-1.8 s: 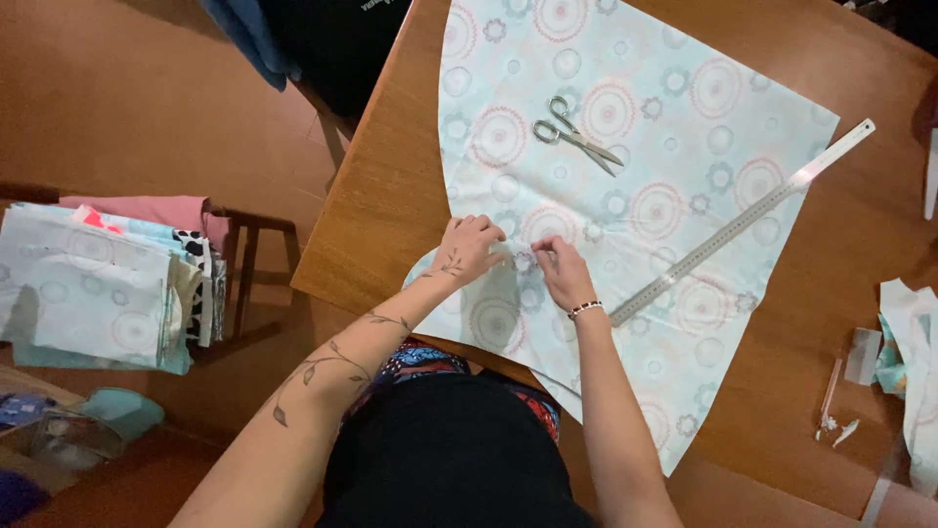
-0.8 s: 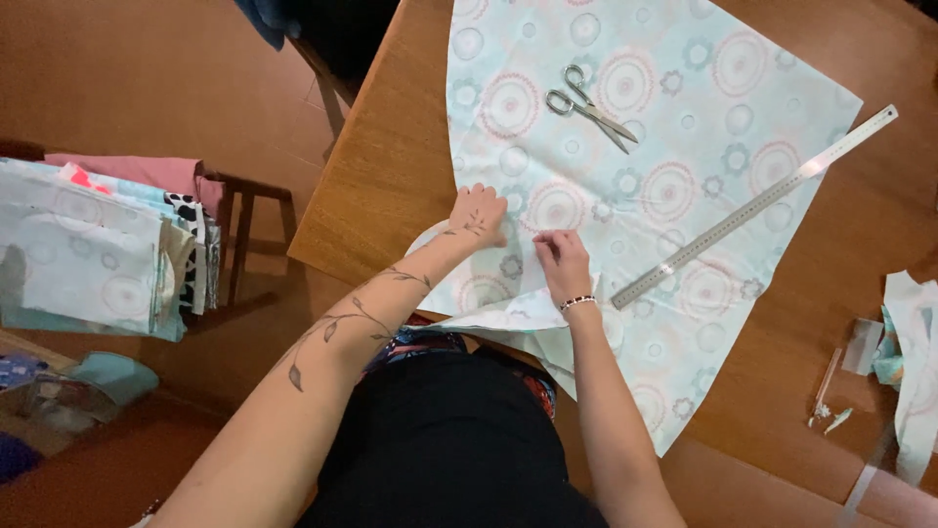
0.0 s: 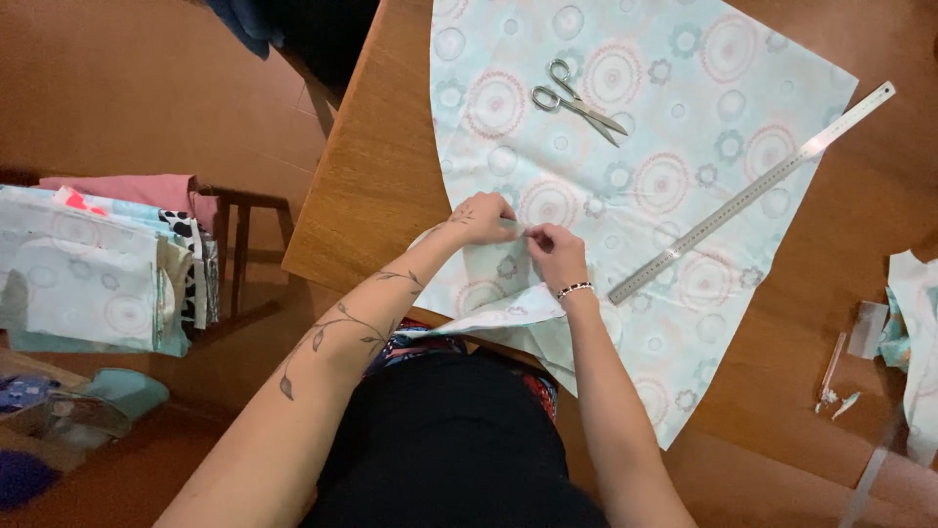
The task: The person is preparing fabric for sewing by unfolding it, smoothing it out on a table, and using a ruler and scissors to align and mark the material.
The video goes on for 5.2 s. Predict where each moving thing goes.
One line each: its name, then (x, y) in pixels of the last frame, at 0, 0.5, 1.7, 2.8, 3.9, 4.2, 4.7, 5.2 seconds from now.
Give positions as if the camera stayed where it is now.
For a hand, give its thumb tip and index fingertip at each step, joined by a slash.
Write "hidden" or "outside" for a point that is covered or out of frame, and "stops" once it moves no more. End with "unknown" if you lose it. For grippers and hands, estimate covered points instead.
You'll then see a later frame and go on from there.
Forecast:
small curved patterned fabric piece: (491, 274) (494, 273) (463, 304) (463, 304) (463, 304) (491, 295) (473, 236) (484, 249)
sewing pins: (525, 230) (528, 229) hidden hidden (667, 374) (668, 396) (625, 320) (574, 219)
left hand: (514, 236)/(513, 228) (514, 231)/(523, 222) outside outside (575, 290)/(598, 261) (562, 282)/(573, 275) (530, 200)/(542, 172) (562, 230)/(581, 193)
right hand: (529, 244)/(529, 238) (527, 239)/(530, 236) (506, 70)/(514, 71) outside (663, 350)/(665, 350) (665, 371)/(667, 370) (619, 296)/(621, 297) (584, 228)/(583, 219)

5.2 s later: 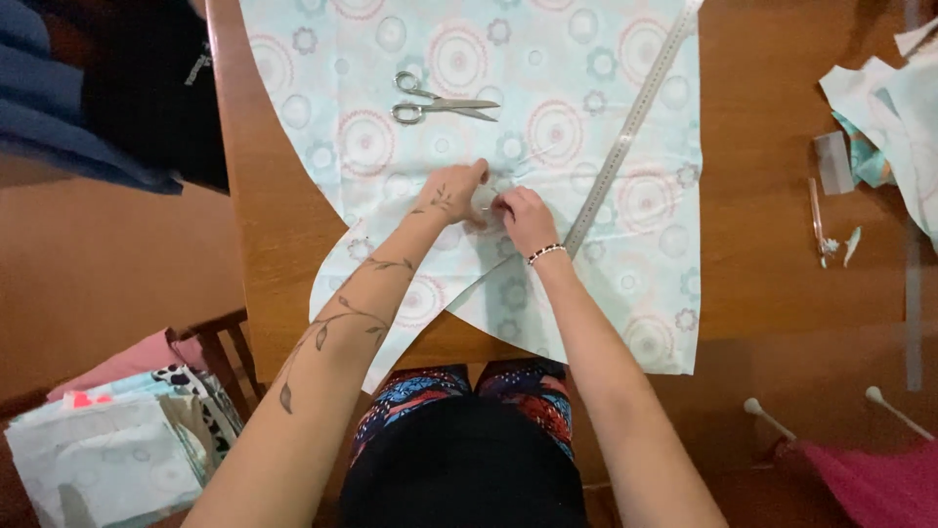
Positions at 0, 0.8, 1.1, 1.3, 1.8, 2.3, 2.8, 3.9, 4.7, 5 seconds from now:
small curved patterned fabric piece: (437, 268) (436, 273) (436, 277) (432, 273) (432, 270) (432, 274) (430, 270) (413, 266) stops
left hand: (481, 225)/(480, 184) (481, 222)/(480, 184) (481, 214)/(480, 188) (482, 212)/(480, 194) (485, 215)/(484, 196) (484, 215)/(488, 199) (474, 215)/(479, 197) (489, 209)/(489, 193) (491, 208)/(496, 204) (490, 212)/(498, 208)
right hand: (505, 210)/(500, 203) (549, 174)/(554, 177) (499, 222)/(501, 220) (495, 226)/(501, 224) (497, 227)/(500, 225) (496, 224)/(498, 223) (514, 212)/(529, 215) (503, 220)/(505, 217) (496, 222)/(497, 220) (496, 221)/(498, 221)

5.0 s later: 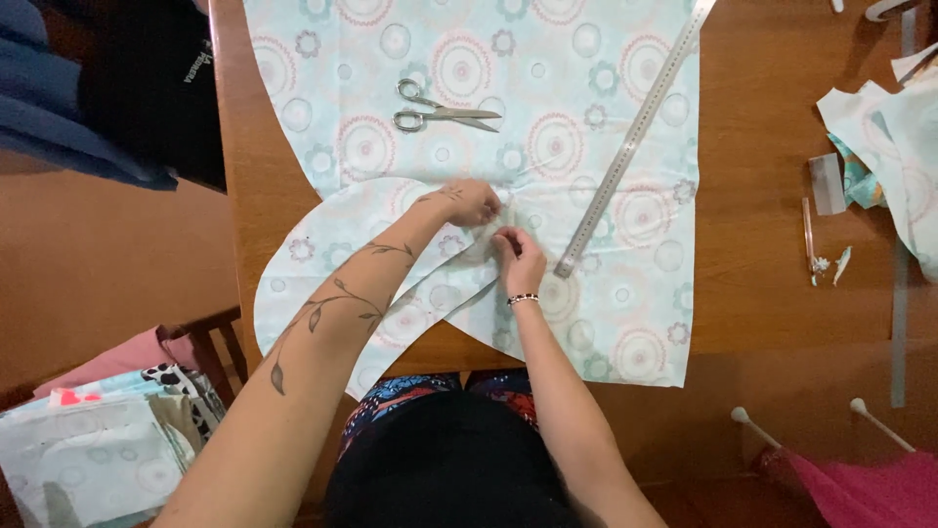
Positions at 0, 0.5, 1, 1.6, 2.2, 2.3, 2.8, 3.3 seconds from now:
small curved patterned fabric piece: (410, 274) (414, 272) (372, 266) (362, 278) (395, 274) (395, 277) (396, 284) (339, 397)
left hand: (488, 224)/(496, 220) (488, 221)/(499, 212) (302, 247)/(279, 234) (293, 292)/(266, 280) (323, 321)/(292, 315) (325, 321)/(297, 315) (342, 340)/(334, 330) (277, 480)/(253, 463)
right hand: (493, 234)/(496, 234) (492, 234)/(516, 237) (436, 235)/(457, 213) (429, 245)/(449, 222) (484, 234)/(506, 208) (483, 233)/(505, 208) (491, 231)/(506, 209) (413, 325)/(407, 310)

